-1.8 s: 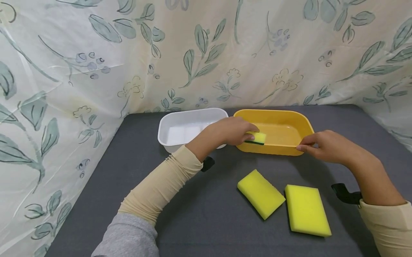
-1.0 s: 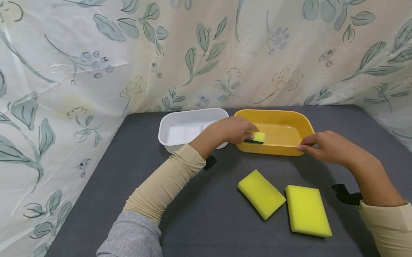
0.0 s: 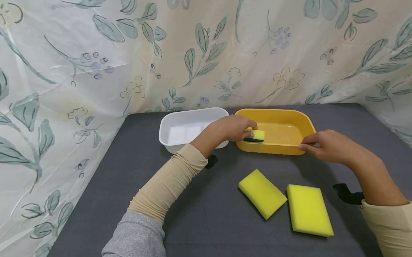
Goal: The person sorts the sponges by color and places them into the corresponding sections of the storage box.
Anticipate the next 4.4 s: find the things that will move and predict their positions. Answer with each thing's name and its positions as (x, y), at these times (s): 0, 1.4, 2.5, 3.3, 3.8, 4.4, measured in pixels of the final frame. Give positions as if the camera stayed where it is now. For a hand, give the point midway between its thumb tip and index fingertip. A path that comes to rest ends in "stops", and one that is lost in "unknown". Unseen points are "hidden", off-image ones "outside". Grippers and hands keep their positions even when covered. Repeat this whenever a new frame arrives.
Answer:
yellow sponge with green scouring pad: (263, 193) (263, 193) (263, 193) (263, 193) (273, 203) (269, 206)
left hand: (256, 135) (252, 137) (250, 141) (273, 162) (281, 204) (275, 210)

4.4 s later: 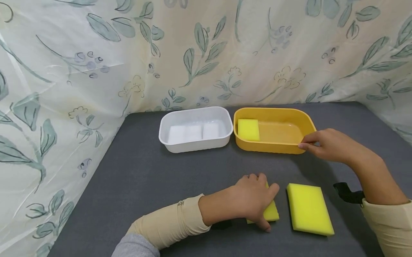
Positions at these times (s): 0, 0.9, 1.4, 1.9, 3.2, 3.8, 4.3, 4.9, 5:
yellow sponge with green scouring pad: (269, 207) (268, 199) (269, 174) (271, 160) (274, 143) (277, 140) stops
left hand: (274, 212) (266, 200) (269, 174) (271, 159) (274, 150) (279, 148) (277, 146) (278, 142) (280, 141)

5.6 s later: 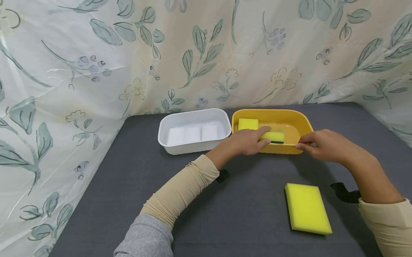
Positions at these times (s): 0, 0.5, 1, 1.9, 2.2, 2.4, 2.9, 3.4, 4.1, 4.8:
left hand: (273, 135) (270, 134) (275, 142) (273, 143) (273, 143) (273, 142) (270, 141) (283, 154) (304, 203) (308, 220)

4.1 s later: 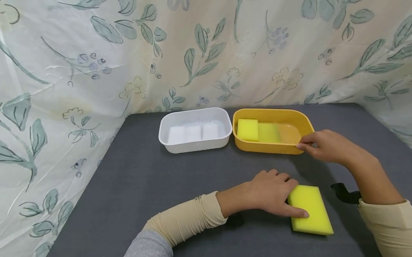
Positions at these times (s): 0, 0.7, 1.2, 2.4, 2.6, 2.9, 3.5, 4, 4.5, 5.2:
large yellow sponge: (310, 209) (310, 209) (309, 209) (296, 197) (292, 195) (287, 183) (276, 150) (269, 120) (274, 122) (292, 128)
left hand: (304, 202) (309, 219) (305, 217) (294, 203) (290, 200) (285, 188) (274, 156) (269, 126) (275, 125) (295, 132)

